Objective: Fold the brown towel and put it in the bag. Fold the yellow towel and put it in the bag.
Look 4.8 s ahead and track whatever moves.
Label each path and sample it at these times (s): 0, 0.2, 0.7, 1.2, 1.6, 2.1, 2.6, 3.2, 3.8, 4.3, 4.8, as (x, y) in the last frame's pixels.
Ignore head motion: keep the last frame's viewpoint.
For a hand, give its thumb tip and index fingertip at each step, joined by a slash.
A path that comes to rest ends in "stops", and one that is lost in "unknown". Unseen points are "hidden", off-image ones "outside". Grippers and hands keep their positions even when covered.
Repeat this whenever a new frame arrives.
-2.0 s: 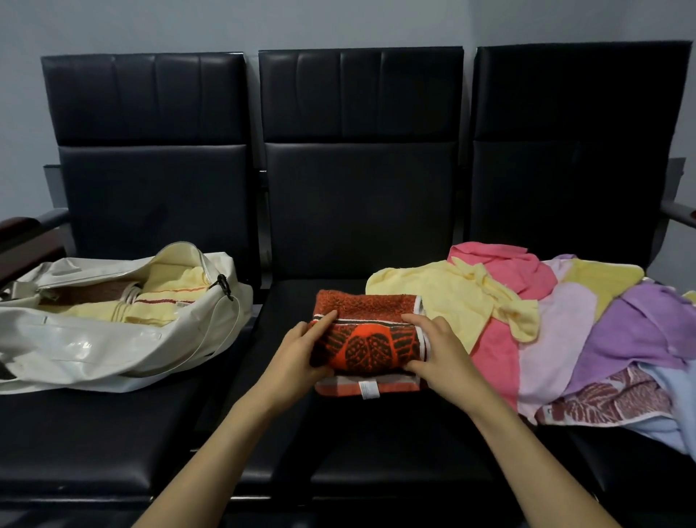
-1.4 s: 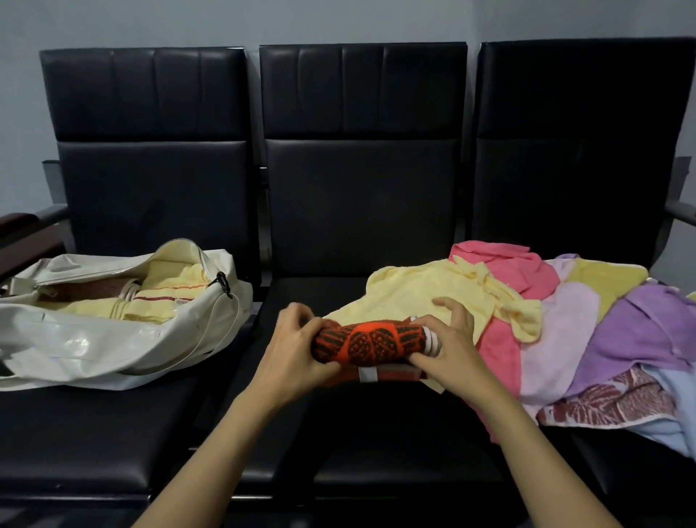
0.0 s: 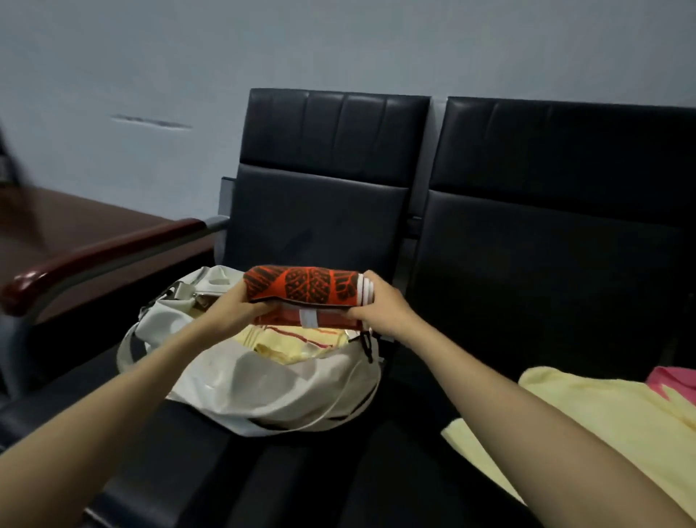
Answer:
brown and orange patterned towel: (308, 295) (279, 310) (278, 321) (259, 343) (269, 349) (265, 344) (261, 339) stops
pale yellow towel: (604, 425) (604, 425) (604, 425) (604, 425) (604, 425) (604, 425) (604, 425) (539, 421) (495, 426) (496, 442) (480, 459)
left hand: (280, 305)/(284, 284) (252, 318)/(250, 299) (247, 321)/(233, 303) (252, 341)/(245, 344) (256, 360)/(243, 367) (304, 325)/(302, 323) (614, 485)/(594, 465) outside outside/(448, 494) outside/(488, 454) outside/(488, 505)
right hand: (345, 313)/(353, 293) (314, 321)/(313, 288) (319, 335)/(316, 307) (307, 336)/(318, 341) (301, 340)/(304, 350) (365, 346)/(358, 334) outside outside outside outside outside/(596, 511)

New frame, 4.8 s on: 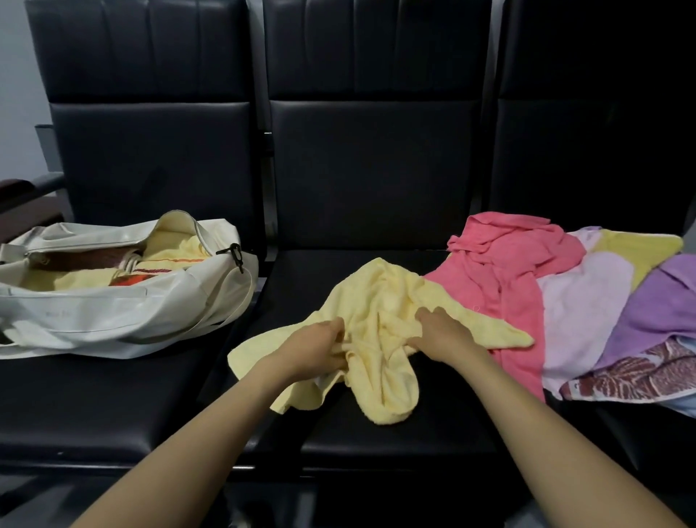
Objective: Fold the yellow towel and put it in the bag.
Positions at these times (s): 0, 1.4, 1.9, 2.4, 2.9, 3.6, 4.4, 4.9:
pale yellow towel: (377, 332) (360, 356) (360, 336) (362, 325) (371, 322) (367, 318) (372, 341) (369, 339)
left hand: (350, 358)/(342, 338) (332, 303)/(334, 297) (335, 354)/(335, 338) (316, 350)/(303, 323) (347, 386)/(338, 378) (361, 379)/(351, 354) (303, 333)/(300, 336) (316, 317)/(313, 324)
right hand: (412, 335)/(417, 318) (444, 303)/(442, 305) (391, 349)/(391, 340) (437, 323)/(432, 298) (419, 374)/(416, 354) (405, 315)/(407, 319) (438, 337)/(437, 342) (431, 315)/(429, 323)

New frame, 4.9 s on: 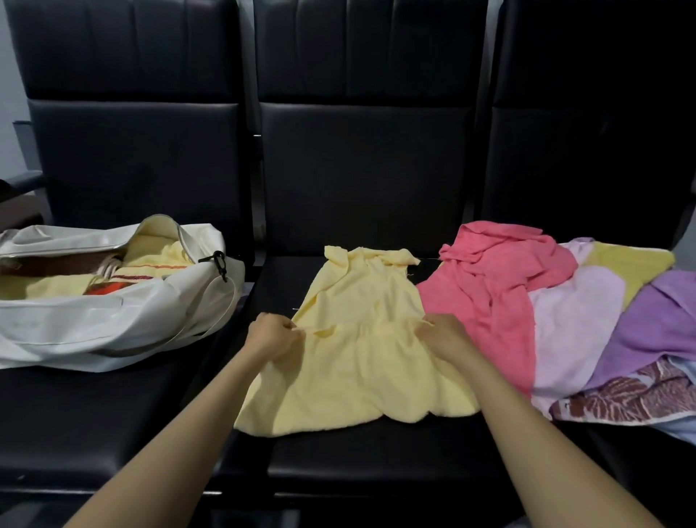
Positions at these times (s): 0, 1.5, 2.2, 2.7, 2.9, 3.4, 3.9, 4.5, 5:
pale yellow towel: (359, 346) (384, 310) (409, 332) (395, 296) (397, 298) (390, 374) (363, 352) (356, 385) (352, 385)
left hand: (303, 329)/(299, 336) (231, 214)/(230, 183) (133, 24)/outside (152, 103)/(148, 50) (159, 135)/(156, 76) (213, 164)/(211, 160) (248, 257)/(256, 260) (230, 363)/(232, 365) (237, 368)/(218, 371)
right hand: (420, 327)/(418, 335) (525, 206)/(529, 168) (694, 79)/(671, 74) (674, 130)/outside (694, 120)/outside (580, 164)/(580, 164) (473, 276)/(478, 273) (480, 435)/(484, 419) (446, 390)/(447, 397)

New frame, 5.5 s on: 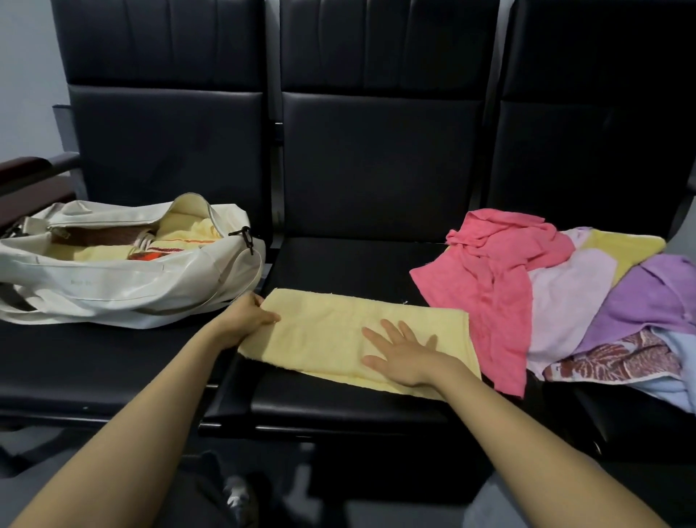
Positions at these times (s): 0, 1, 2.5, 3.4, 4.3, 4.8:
pale yellow towel: (359, 340) (398, 337) (387, 344) (379, 302) (370, 311) (272, 241)
left hand: (281, 316)/(268, 307) (368, 311)/(371, 290) (363, 311)/(337, 306) (344, 308)/(345, 269) (319, 313)/(332, 310) (201, 224)/(222, 212)
right hand: (364, 357)/(362, 328) (428, 311)/(417, 299) (421, 329)/(434, 307) (423, 313)/(415, 286) (393, 309)/(388, 306) (289, 241)/(274, 219)

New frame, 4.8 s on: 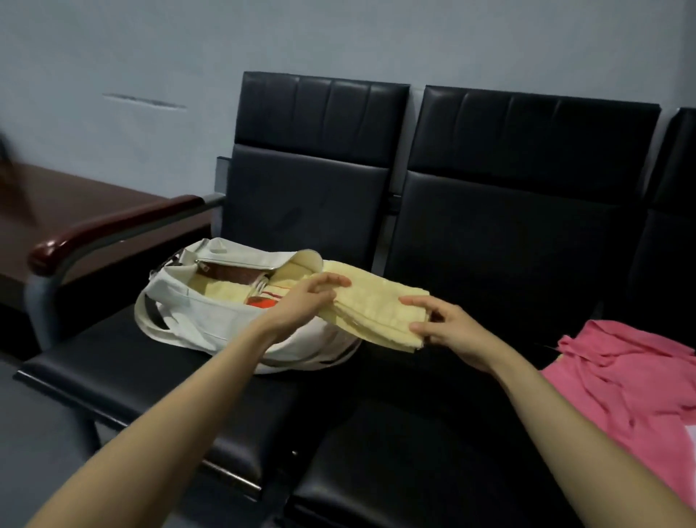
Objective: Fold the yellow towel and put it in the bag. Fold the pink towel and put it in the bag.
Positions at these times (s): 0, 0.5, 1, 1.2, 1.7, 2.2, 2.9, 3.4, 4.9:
pale yellow towel: (370, 305) (280, 273) (249, 280) (245, 260) (249, 262) (252, 264) (242, 263) stops
bright pink towel: (631, 397) (631, 397) (631, 397) (631, 397) (631, 397) (631, 397) (631, 397) (609, 421) (474, 425)
left hand: (332, 293)/(352, 286) (242, 265)/(258, 263) (217, 270)/(222, 270) (216, 251)/(217, 243) (228, 276)/(223, 254) (240, 279)/(228, 262) (356, 310)/(358, 310) (571, 448)/(568, 426) (416, 419)/(406, 378)
right hand: (409, 326)/(397, 301) (304, 272)/(294, 260) (270, 277)/(267, 274) (270, 268)/(262, 250) (272, 273)/(263, 250) (279, 276)/(264, 256) (422, 324)/(417, 313) (662, 476)/(649, 443) (548, 459)/(528, 412)

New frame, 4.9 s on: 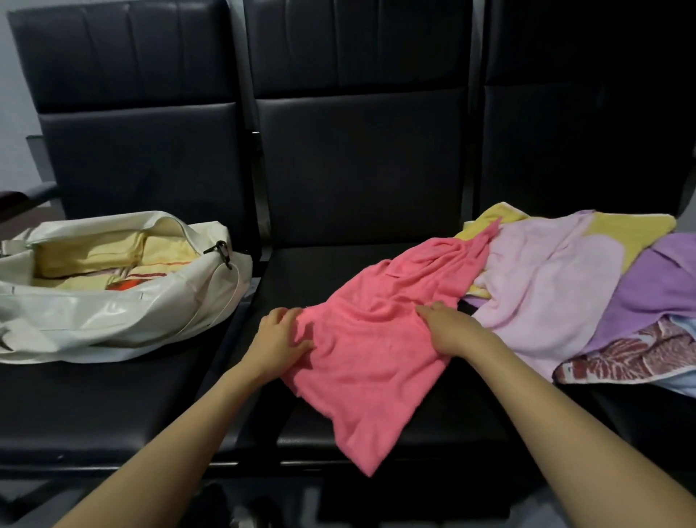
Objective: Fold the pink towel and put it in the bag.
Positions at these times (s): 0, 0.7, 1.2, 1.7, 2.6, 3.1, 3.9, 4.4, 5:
bright pink towel: (381, 332) (369, 331) (380, 336) (370, 354) (372, 349) (358, 371) (385, 381) (382, 286) (389, 299)
left hand: (313, 345)/(300, 312) (299, 347)/(279, 337) (322, 329)/(305, 319) (329, 337)/(304, 335) (308, 314)/(302, 319) (260, 293)/(269, 280) (277, 316)/(288, 300) (197, 122)/(189, 64) (177, 109)/(178, 104)
right hand: (433, 335)/(415, 303) (430, 351)/(414, 337) (430, 335)/(415, 317) (419, 339)/(430, 342) (471, 308)/(467, 294) (498, 291)/(475, 260) (489, 311)/(476, 290) (599, 80)/(613, 24) (613, 108)/(603, 76)

